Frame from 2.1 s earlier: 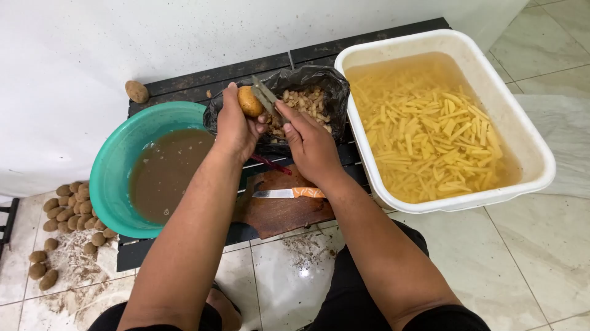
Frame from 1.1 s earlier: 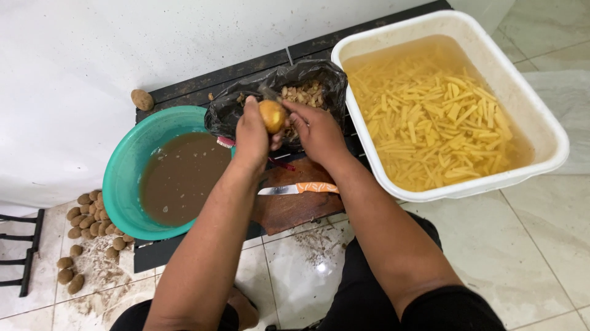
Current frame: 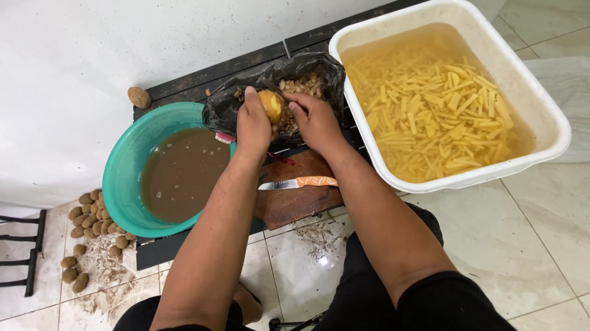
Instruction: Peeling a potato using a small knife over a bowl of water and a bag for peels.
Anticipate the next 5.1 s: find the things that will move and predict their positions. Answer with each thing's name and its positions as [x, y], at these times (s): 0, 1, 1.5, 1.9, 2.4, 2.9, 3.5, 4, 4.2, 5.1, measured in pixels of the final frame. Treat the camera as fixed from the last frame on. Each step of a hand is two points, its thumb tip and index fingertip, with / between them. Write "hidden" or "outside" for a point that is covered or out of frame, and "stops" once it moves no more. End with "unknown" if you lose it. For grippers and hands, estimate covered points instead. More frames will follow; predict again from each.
partly peeled potato: [270, 107] [265, 105] [252, 93] [254, 92] [255, 95] [248, 87] [258, 102] [246, 87] [245, 89] [247, 92]
metal peeler knife: [275, 91] [264, 84] [260, 93] [256, 94] [278, 82] [258, 96] [271, 79] [269, 85] stops
left hand: [251, 88]/[274, 106] [252, 83]/[270, 100] [234, 77]/[258, 92] [237, 75]/[253, 87] [236, 82]/[262, 88] [229, 79]/[253, 83] [237, 87]/[259, 97] [225, 68]/[253, 82] [223, 72]/[248, 84] [227, 78]/[248, 89]
right hand: [293, 101]/[283, 91] [287, 99]/[276, 88] [286, 113]/[276, 98] [282, 112]/[270, 100] [295, 98]/[286, 83] [285, 117]/[269, 96] [291, 100]/[280, 82] [293, 106]/[281, 87] [290, 109]/[278, 88] [291, 103]/[279, 84]

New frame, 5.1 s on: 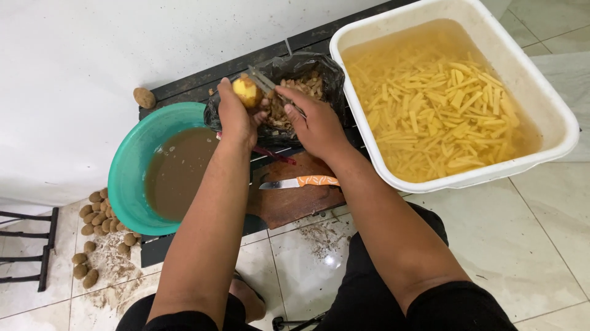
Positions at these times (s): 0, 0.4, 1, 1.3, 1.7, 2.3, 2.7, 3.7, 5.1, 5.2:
partly peeled potato: [247, 91] [242, 83] [247, 84] [258, 97] [236, 85] [247, 87] [255, 90] [257, 97] [253, 96] [267, 103]
metal peeler knife: [265, 83] [252, 98] [252, 94] [262, 77] [257, 94] [260, 88] [266, 81] [264, 77] [255, 80] [273, 83]
left hand: [227, 77]/[248, 88] [223, 74]/[248, 74] [230, 77]/[255, 77] [238, 82]/[258, 85] [217, 74]/[243, 77] [232, 76]/[241, 71] [235, 70]/[260, 76] [233, 80]/[258, 90] [235, 83]/[235, 79] [247, 85]/[254, 86]
right hand: [289, 101]/[277, 83] [280, 114]/[267, 97] [282, 110]/[268, 93] [287, 101]/[275, 82] [282, 115]/[270, 93] [287, 107]/[278, 85] [288, 108]/[281, 87] [286, 101]/[277, 84] [279, 102]/[268, 85] [290, 96]/[280, 81]

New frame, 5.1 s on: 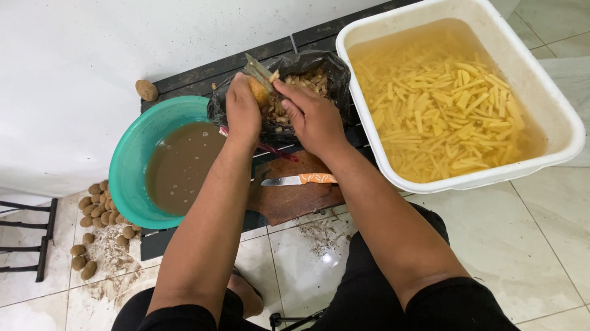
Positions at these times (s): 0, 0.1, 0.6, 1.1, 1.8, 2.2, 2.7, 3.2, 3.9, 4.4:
partly peeled potato: [258, 91] [272, 98] [258, 80] [258, 95] [252, 81] [257, 85] [257, 78] [263, 90] [251, 84] [265, 96]
metal peeler knife: [262, 74] [279, 78] [262, 87] [257, 78] [274, 79] [265, 88] [274, 74] [267, 73] [269, 83] [270, 74]
left hand: [241, 78]/[241, 74] [253, 80]/[260, 80] [243, 77]/[258, 84] [243, 86]/[258, 94] [238, 69]/[257, 77] [246, 71]/[261, 79] [244, 60]/[255, 77] [246, 79]/[253, 88] [236, 69]/[251, 73] [247, 81]/[265, 87]
right hand: [286, 98]/[275, 80] [296, 92]/[286, 77] [289, 110]/[278, 94] [283, 100]/[270, 84] [300, 102]/[288, 82] [291, 105]/[278, 89] [296, 104]/[289, 81] [291, 104]/[282, 84] [295, 104]/[282, 82] [293, 96]/[283, 81]

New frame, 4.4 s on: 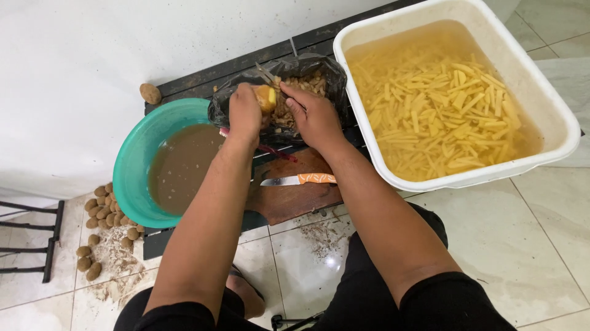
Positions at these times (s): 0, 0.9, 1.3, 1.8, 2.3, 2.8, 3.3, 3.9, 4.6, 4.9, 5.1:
partly peeled potato: [265, 98] [253, 88] [258, 93] [260, 92] [258, 88] [260, 91] [256, 87] [261, 91] [260, 81] [267, 99] [276, 98]
metal peeler knife: [268, 76] [261, 90] [285, 74] [261, 83] [275, 77] [265, 78] [268, 88] [269, 82] [266, 87] [268, 83] [288, 81]
left hand: [246, 84]/[264, 90] [235, 75]/[251, 83] [240, 76]/[264, 89] [239, 75]/[259, 86] [239, 71]/[263, 83] [241, 75]/[265, 88] [242, 64]/[262, 78] [249, 73]/[252, 80] [241, 72]/[268, 78] [254, 77]/[256, 82] [263, 77]/[259, 78]
right hand: [290, 97]/[281, 83] [283, 114]/[275, 99] [300, 95]/[295, 77] [284, 108]/[276, 94] [295, 101]/[287, 81] [287, 104]/[277, 87] [292, 108]/[283, 89] [288, 104]/[280, 86] [290, 111]/[280, 91] [289, 103]/[279, 87] [299, 96]/[294, 82]

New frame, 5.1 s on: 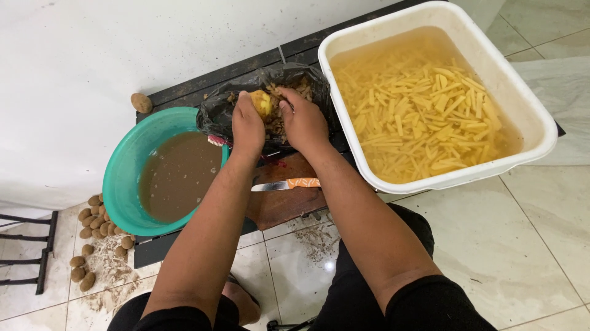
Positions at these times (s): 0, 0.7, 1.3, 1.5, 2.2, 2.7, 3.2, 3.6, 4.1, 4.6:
partly peeled potato: [261, 103] [243, 90] [243, 94] [255, 100] [236, 89] [254, 98] [253, 102] [242, 99] [259, 102] [238, 94]
metal peeler knife: [274, 86] [275, 78] [251, 86] [259, 74] [245, 94] [262, 76] [254, 83] [262, 83] [261, 77] [253, 89]
left hand: [247, 83]/[244, 84] [228, 71]/[248, 78] [225, 80]/[231, 79] [236, 83]/[234, 77] [216, 77]/[242, 87] [234, 81]/[257, 90] [233, 86]/[253, 100] [220, 87]/[247, 100] [241, 88]/[265, 107] [216, 71]/[239, 95]
right hand: [284, 100]/[280, 87] [290, 104]/[285, 82] [276, 112]/[264, 91] [281, 100]/[272, 80] [273, 117]/[261, 98] [281, 97]/[274, 78] [276, 105]/[266, 88] [283, 104]/[274, 86] [282, 98]/[273, 81] [279, 119]/[270, 96]

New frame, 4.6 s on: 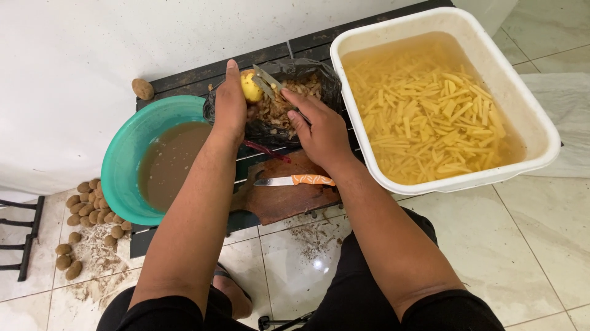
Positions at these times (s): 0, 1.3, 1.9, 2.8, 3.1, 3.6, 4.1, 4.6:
partly peeled potato: [251, 86] [262, 87] [266, 97] [273, 96] [254, 87] [273, 91] [260, 86] [274, 90]
metal peeler knife: [267, 83] [260, 90] [268, 75] [281, 75] [267, 84] [282, 75] [269, 84] [290, 79]
left hand: [231, 61]/[252, 88] [274, 99]/[265, 82] [279, 106]/[266, 85] [281, 108]/[273, 86] [265, 101]/[258, 76] [281, 104]/[272, 79] [266, 95]/[262, 79] [287, 99]/[274, 84]
right hand: [291, 114]/[285, 91] [284, 117]/[274, 96] [287, 101]/[279, 81] [298, 98]/[291, 80] [291, 106]/[280, 87] [294, 93]/[287, 78] [288, 113]/[281, 94] [297, 97]/[293, 81]

